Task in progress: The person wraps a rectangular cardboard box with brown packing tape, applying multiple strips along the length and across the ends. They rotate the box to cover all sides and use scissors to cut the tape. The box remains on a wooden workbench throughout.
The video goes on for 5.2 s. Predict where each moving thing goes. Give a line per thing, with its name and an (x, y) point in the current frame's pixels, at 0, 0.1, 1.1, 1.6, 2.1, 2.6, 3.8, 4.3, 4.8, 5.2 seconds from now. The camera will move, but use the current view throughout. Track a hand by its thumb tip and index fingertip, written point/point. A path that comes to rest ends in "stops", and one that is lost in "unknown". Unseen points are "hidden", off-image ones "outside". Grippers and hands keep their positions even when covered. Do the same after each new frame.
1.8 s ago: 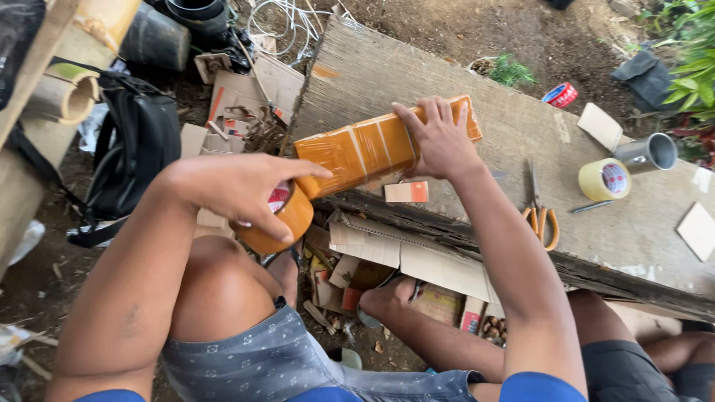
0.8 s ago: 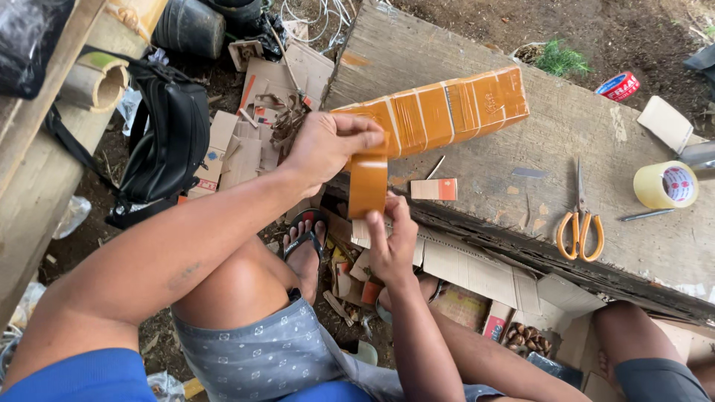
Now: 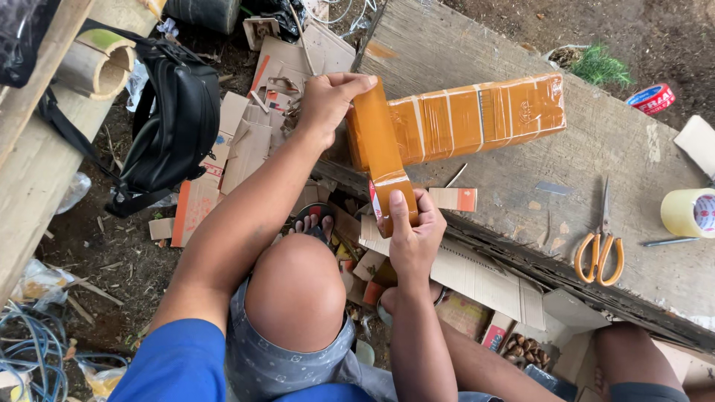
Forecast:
long cardboard box wrapped in brown tape: (458, 121) (458, 121) (464, 116) (473, 122) (477, 116) (472, 139) (459, 115) (465, 119) (474, 124) (492, 130)
brown packing tape roll: (394, 204) (393, 201) (383, 196) (384, 209) (381, 202) (401, 221) (398, 200) (385, 210) (384, 208) (407, 166)
left hand: (370, 82)/(371, 84) (369, 83)/(367, 88) (352, 181)/(388, 112) (365, 181)/(392, 105) (375, 180)/(395, 97) (385, 181)/(398, 133) (380, 169)/(385, 103) (376, 180)/(388, 113) (380, 178)/(402, 170) (386, 134)/(407, 106)
right hand: (397, 192)/(392, 199) (397, 190)/(391, 196) (395, 193)/(385, 205) (396, 202)/(385, 210) (395, 198)/(384, 207) (414, 202)/(400, 207) (412, 191)/(398, 202) (395, 205)/(385, 215) (394, 204)/(384, 215) (420, 180)/(413, 160)

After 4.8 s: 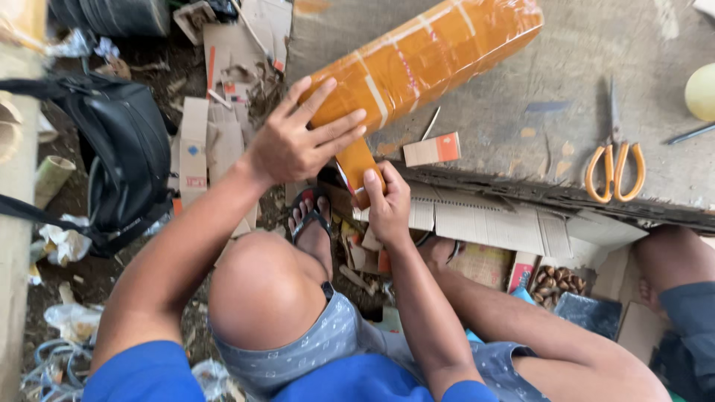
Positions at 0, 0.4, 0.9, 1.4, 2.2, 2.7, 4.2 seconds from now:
long cardboard box wrapped in brown tape: (422, 60) (446, 60) (427, 42) (426, 45) (446, 63) (446, 52) (460, 55)
brown packing tape roll: (361, 179) (358, 134) (347, 94) (378, 165) (380, 179) (359, 111) (381, 178)
left hand: (344, 149)/(365, 134) (334, 99)/(347, 58) (353, 130)/(312, 30) (348, 135)/(329, 51) (352, 141)/(375, 115) (350, 153)/(322, 49) (356, 147)/(378, 99)
right hand: (370, 172)/(364, 185) (374, 147)/(366, 123) (370, 92)/(352, 84) (387, 155)/(375, 164) (394, 169)/(380, 179) (364, 121)/(358, 104) (386, 169)/(382, 181)

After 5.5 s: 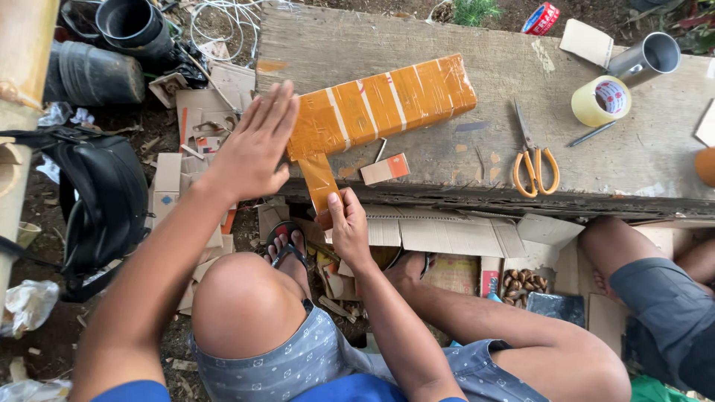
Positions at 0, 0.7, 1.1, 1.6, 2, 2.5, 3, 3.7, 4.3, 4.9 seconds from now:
long cardboard box wrapped in brown tape: (378, 107) (363, 109) (363, 109) (363, 109) (363, 109) (363, 109) (370, 98) (385, 98) (368, 108) (356, 98)
brown packing tape roll: (327, 204) (315, 200) (313, 201) (304, 203) (303, 202) (300, 201) (312, 209) (206, 107) (372, 205) (457, 152)
small grey cutter blade: (471, 126) (471, 126) (471, 126) (461, 143) (438, 154) (407, 169) hidden hidden (425, 155) (425, 155)
left hand: (288, 163)/(298, 99) (319, 223)/(298, 145) (313, 220)/(287, 137) (316, 225)/(290, 143) (314, 224)/(289, 140) (315, 227)/(304, 153) (315, 238)/(324, 196) (238, 165)/(180, 31) (365, 246)/(406, 184) (359, 147)/(349, 47)
right hand: (334, 195)/(329, 205) (351, 192)/(340, 193) (471, 134)/(465, 119) (466, 147)/(467, 137) (351, 168)/(331, 159) (409, 169)/(412, 164) (297, 168)/(269, 108) (337, 165)/(281, 93) (377, 206)/(372, 180) (425, 156)/(425, 149)

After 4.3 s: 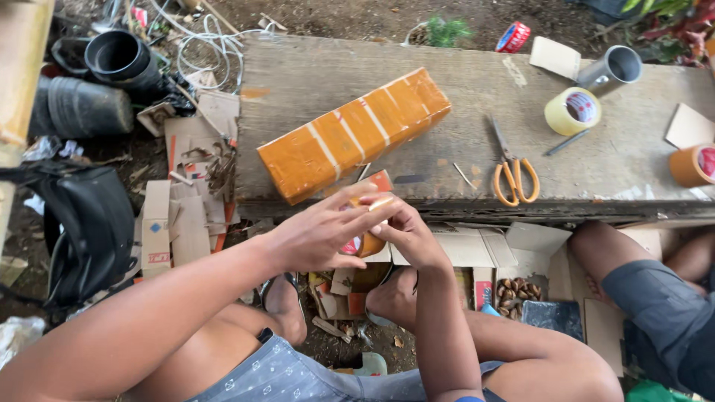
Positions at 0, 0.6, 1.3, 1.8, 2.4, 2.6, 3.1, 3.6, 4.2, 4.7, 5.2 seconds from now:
long cardboard box wrapped in brown tape: (354, 134) (342, 124) (279, 149) (317, 76) (300, 97) (288, 132) (367, 250) (366, 248) (317, 219) (274, 112) (255, 121)
brown packing tape roll: (364, 229) (446, 169) (461, 177) (461, 177) (461, 177) (461, 177) (461, 177) (461, 177) (461, 177) (450, 163) (451, 164)
left hand: (361, 271)/(396, 207) (349, 171)/(332, 77) (261, 181)/(246, 125) (261, 153)/(135, 72) (320, 228)/(321, 181) (327, 262)/(380, 228) (356, 310)/(348, 205) (351, 303)/(346, 164) (316, 275)/(246, 126) (310, 145)/(142, 23) (133, 102)/outside
right hand: (371, 228)/(364, 203) (415, 175)/(415, 167) (388, 199)/(421, 127) (434, 189)/(379, 168) (357, 238)/(404, 180) (358, 240)/(409, 170) (379, 318)/(395, 181) (392, 292)/(364, 194) (392, 261)/(409, 173) (430, 185)/(436, 167) (476, 184)/(472, 159)

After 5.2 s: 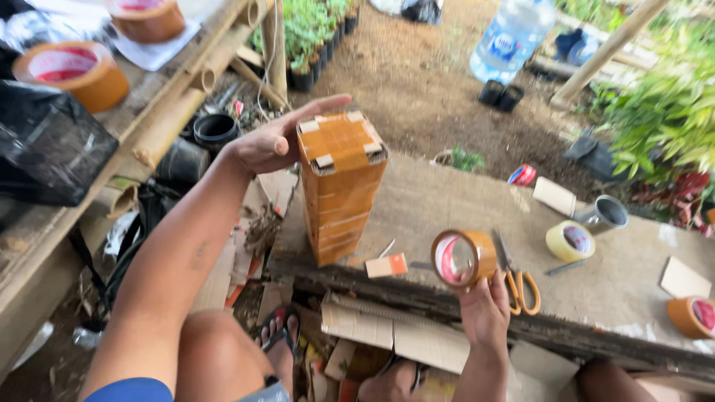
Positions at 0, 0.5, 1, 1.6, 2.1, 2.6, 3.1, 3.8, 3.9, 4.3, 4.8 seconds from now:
long cardboard box wrapped in brown tape: (340, 184) (370, 224) (379, 197) (382, 234) (378, 218) (367, 181) (358, 180) (364, 179) (365, 179) (378, 193) (392, 211)
brown packing tape roll: (464, 258) (472, 264) (469, 265) (476, 263) (480, 264) (481, 263) (482, 262) (479, 268) (481, 264) (480, 261) (476, 264)
left hand: (292, 156)/(349, 100) (340, 261)/(407, 167) (386, 256)/(359, 145) (376, 293)/(368, 165) (370, 275)/(358, 159) (345, 218)/(323, 135) (362, 231)/(328, 147) (372, 207)/(313, 113) (368, 212)/(314, 112) (371, 236)/(336, 131) (385, 257)/(379, 181)
right hand: (485, 280)/(482, 260) (506, 291)/(490, 259) (504, 290)/(489, 262) (510, 293)/(496, 264) (511, 292)/(498, 266) (512, 292)/(500, 265) (513, 293)/(501, 264) (508, 296)/(499, 265) (511, 295)/(501, 267) (510, 292)/(499, 265) (500, 300)/(495, 263)

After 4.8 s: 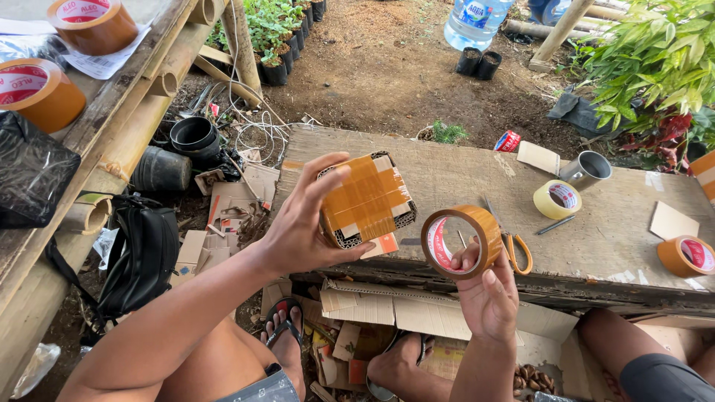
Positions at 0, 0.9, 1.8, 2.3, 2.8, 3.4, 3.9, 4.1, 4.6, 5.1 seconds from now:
long cardboard box wrapped in brown tape: (364, 201) (363, 207) (353, 184) (318, 197) stops
brown packing tape roll: (460, 242) (454, 243) (464, 211) (396, 133) (395, 147) (365, 155) (361, 163) (360, 164) (354, 162) (364, 161)
left hand: (368, 250)/(347, 173) (367, 253)/(346, 173) (374, 233)/(318, 139) (320, 137)/(314, 77) (377, 147)/(397, 112) (333, 123)/(359, 117) (333, 108)/(358, 114) (324, 109)/(359, 116) (343, 124)/(356, 115) (330, 113)/(366, 86)
right hand: (488, 275)/(479, 239) (459, 286)/(470, 245) (453, 254)/(485, 218) (382, 163)/(412, 138) (371, 173)/(397, 131) (354, 184)/(371, 137) (350, 190)/(366, 142) (352, 194)/(367, 146) (351, 196)/(371, 146) (357, 185)/(374, 143)

